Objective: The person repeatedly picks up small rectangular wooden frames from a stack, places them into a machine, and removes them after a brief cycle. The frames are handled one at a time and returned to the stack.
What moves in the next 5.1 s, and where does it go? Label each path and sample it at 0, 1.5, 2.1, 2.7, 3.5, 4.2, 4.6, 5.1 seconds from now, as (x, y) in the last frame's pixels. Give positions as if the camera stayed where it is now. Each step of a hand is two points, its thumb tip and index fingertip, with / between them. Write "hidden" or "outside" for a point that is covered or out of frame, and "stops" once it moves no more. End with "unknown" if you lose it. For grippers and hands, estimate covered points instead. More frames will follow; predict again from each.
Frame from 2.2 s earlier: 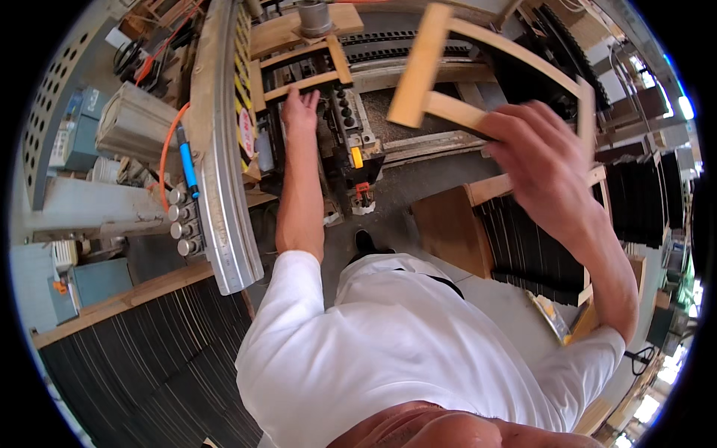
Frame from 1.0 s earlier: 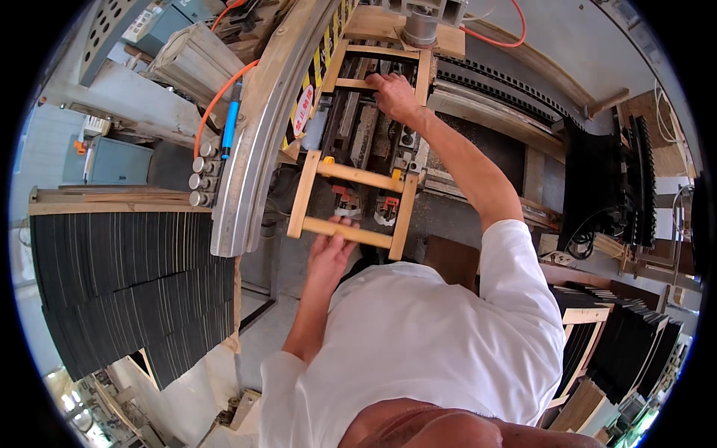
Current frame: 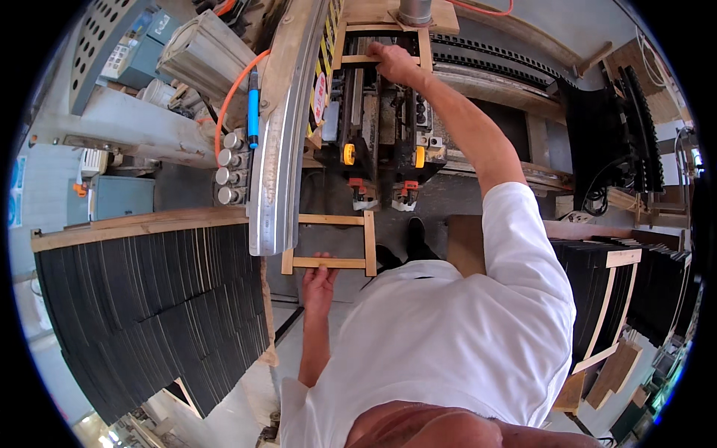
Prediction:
small rectangular wooden frame: (329, 243) (311, 281) (188, 410) (173, 398) stops
small rectangular wooden frame: (383, 47) (377, 42) (360, 50) (388, 52) (388, 52) (388, 52) (387, 48) (393, 94)
small rectangular wooden frame: (608, 308) (608, 308) (608, 308) (608, 308) (610, 305) (628, 295) (498, 246) (428, 98)
left hand: (322, 267)/(320, 254) (317, 305)/(309, 295) (188, 428)/(185, 418) (176, 401)/(163, 401) (379, 287)/(379, 276) (391, 165)/(393, 161) (376, 59)/(379, 70) (387, 117)/(389, 111)
right hand: (382, 65)/(370, 53) (379, 63)/(370, 46) (362, 56)/(370, 41) (340, 254)/(335, 244) (580, 346)/(593, 342) (596, 353)/(613, 343) (482, 307)/(491, 297) (438, 138)/(431, 127)

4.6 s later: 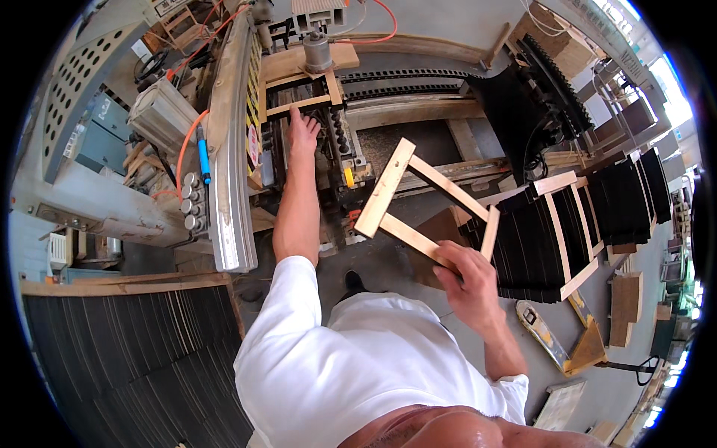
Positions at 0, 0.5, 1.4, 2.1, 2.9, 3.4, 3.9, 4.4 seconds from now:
small rectangular wooden frame: (299, 94) (312, 130) (326, 216) (302, 261) (309, 260) (303, 272) (275, 310) outside
small rectangular wooden frame: (431, 213) (339, 124) (294, 106) (301, 97) (296, 98) stops
left hand: (293, 107)/(299, 117) (313, 154)/(314, 149) (323, 249)/(318, 236) (297, 286)/(295, 276) (303, 278)/(302, 272) (307, 287)/(302, 281) (284, 336)/(274, 327) outside
right hand: (441, 271)/(443, 256) (356, 153)/(347, 146) (311, 124)/(300, 117) (308, 113)/(300, 105) (308, 112)/(294, 102) (305, 113)/(290, 100) (304, 112)/(290, 99) (271, 116)/(271, 101)

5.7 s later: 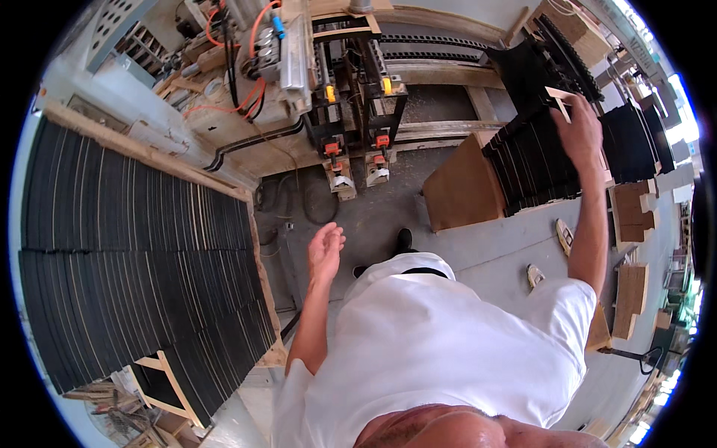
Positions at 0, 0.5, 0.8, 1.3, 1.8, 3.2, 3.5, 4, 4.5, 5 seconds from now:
small rectangular wooden frame: (343, 26) (343, 26) (343, 26) (343, 26) (339, 25) (384, 116) (364, 133) (334, 172) (337, 163) (348, 160)
small rectangular wooden frame: (577, 129) (577, 120) (588, 94) (562, 55) (451, 1) (341, 37) (339, 32) (345, 28) (338, 29) (338, 30)
left hand: (335, 232)/(335, 224) (378, 164)/(372, 159) (366, 119)/(355, 115) (350, 52)/(334, 51) (337, 39)/(336, 45) (383, 158)/(375, 148) (362, 175)/(354, 164) (335, 206)/(329, 198) (334, 193)/(328, 187) (343, 183)/(338, 181)
right hand: (557, 109)/(566, 99) (577, 135)/(582, 130) (591, 124)/(593, 113) (577, 89)/(578, 73) (470, 28)/(462, 17) (345, 52)/(340, 48) (343, 45)/(337, 41) (341, 43)/(337, 35) (351, 44)/(349, 36) (350, 42)/(345, 36)

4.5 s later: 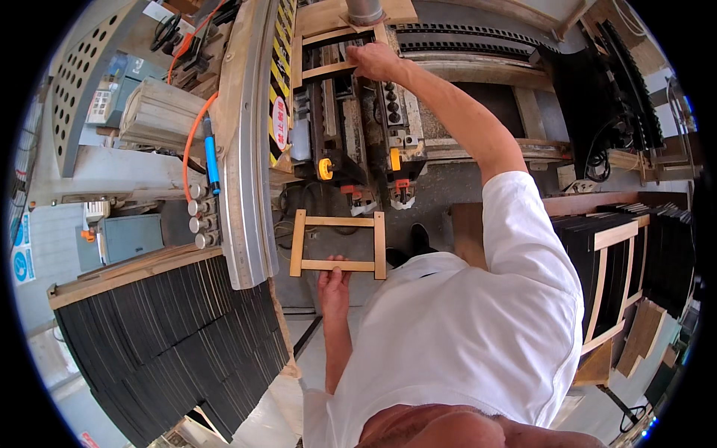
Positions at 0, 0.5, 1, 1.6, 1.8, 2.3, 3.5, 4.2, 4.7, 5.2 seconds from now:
small rectangular wooden frame: (338, 244) (352, 233) (343, 247) (290, 361) (241, 432) (193, 389) (201, 426) stops
small rectangular wooden frame: (339, 54) (338, 56) (337, 52) (335, 50) (333, 53) (342, 56) (342, 56) (342, 56) (341, 59) (349, 100)
small rectangular wooden frame: (611, 286) (611, 286) (611, 286) (611, 286) (611, 286) (611, 286) (608, 287) (632, 219) (493, 95) (353, 86)
left hand: (336, 269)/(332, 257) (348, 253)/(345, 245) (348, 264)/(342, 256) (295, 387)/(279, 379) outside (194, 417)/(200, 412) (357, 272)/(358, 263) (347, 97)/(353, 100) (338, 72)/(346, 76) (362, 119)/(360, 107)
right hand: (358, 74)/(355, 61) (357, 70)/(349, 62) (359, 71)/(353, 61) (359, 60)/(355, 50) (334, 60)/(338, 49) (319, 253)/(316, 248) (599, 289)/(609, 280) (615, 259)/(625, 245) (502, 150)/(496, 135) (368, 113)/(360, 102)

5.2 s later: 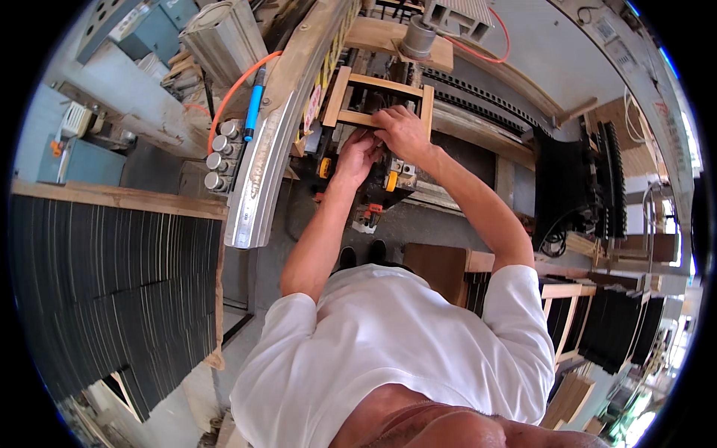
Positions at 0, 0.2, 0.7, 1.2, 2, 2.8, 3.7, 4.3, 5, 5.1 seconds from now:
small rectangular wooden frame: (372, 114) (370, 110) (371, 195) (344, 228) (307, 245) (314, 245) (237, 321) (122, 388) (114, 394) (114, 394)
small rectangular wooden frame: (380, 104) (374, 102) (372, 78) (374, 78) (377, 70) (373, 69) (369, 68) (379, 72) stops
left hand: (371, 136)/(372, 125) (367, 131)/(367, 120) (357, 228)/(355, 211) (330, 260)/(330, 244) (295, 265)/(297, 255) (313, 261)/(313, 256) (235, 358)/(218, 344) (125, 417)/(125, 410) (146, 421)/(137, 410) (192, 363)/(189, 354)
right hand: (381, 132)/(379, 120) (379, 129)/(377, 116) (372, 100)/(369, 90) (368, 97)/(364, 88) (385, 91)/(385, 80) (384, 95)/(383, 83) (386, 88)/(389, 78) (289, 191)/(292, 186) (391, 268)/(392, 251) (449, 278)/(456, 259)

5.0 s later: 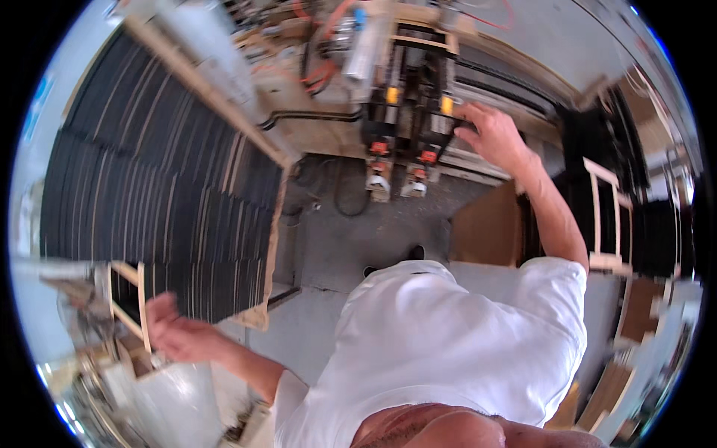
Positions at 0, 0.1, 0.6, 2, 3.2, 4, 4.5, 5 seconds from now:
small rectangular wooden frame: (423, 36) (423, 36) (423, 36) (432, 56) (426, 120) (389, 148) (400, 145) (391, 158)
small rectangular wooden frame: (605, 215) (605, 215) (596, 220) (460, 57) (420, 43) (423, 39) stops
left hand: (163, 315)/(157, 300) (256, 238)/(256, 228) (403, 162)/(403, 161) (429, 80)/(429, 75) (409, 156)/(407, 147) (373, 178)/(373, 171) (379, 172)/(380, 167) (372, 183)/(372, 178)
right hand: (466, 132)/(465, 117) (512, 137)/(513, 119) (591, 215)/(600, 210) (461, 75)/(456, 65) (426, 56)/(418, 49) (427, 52)/(419, 44) (418, 48)/(414, 43) (427, 49)/(426, 44)

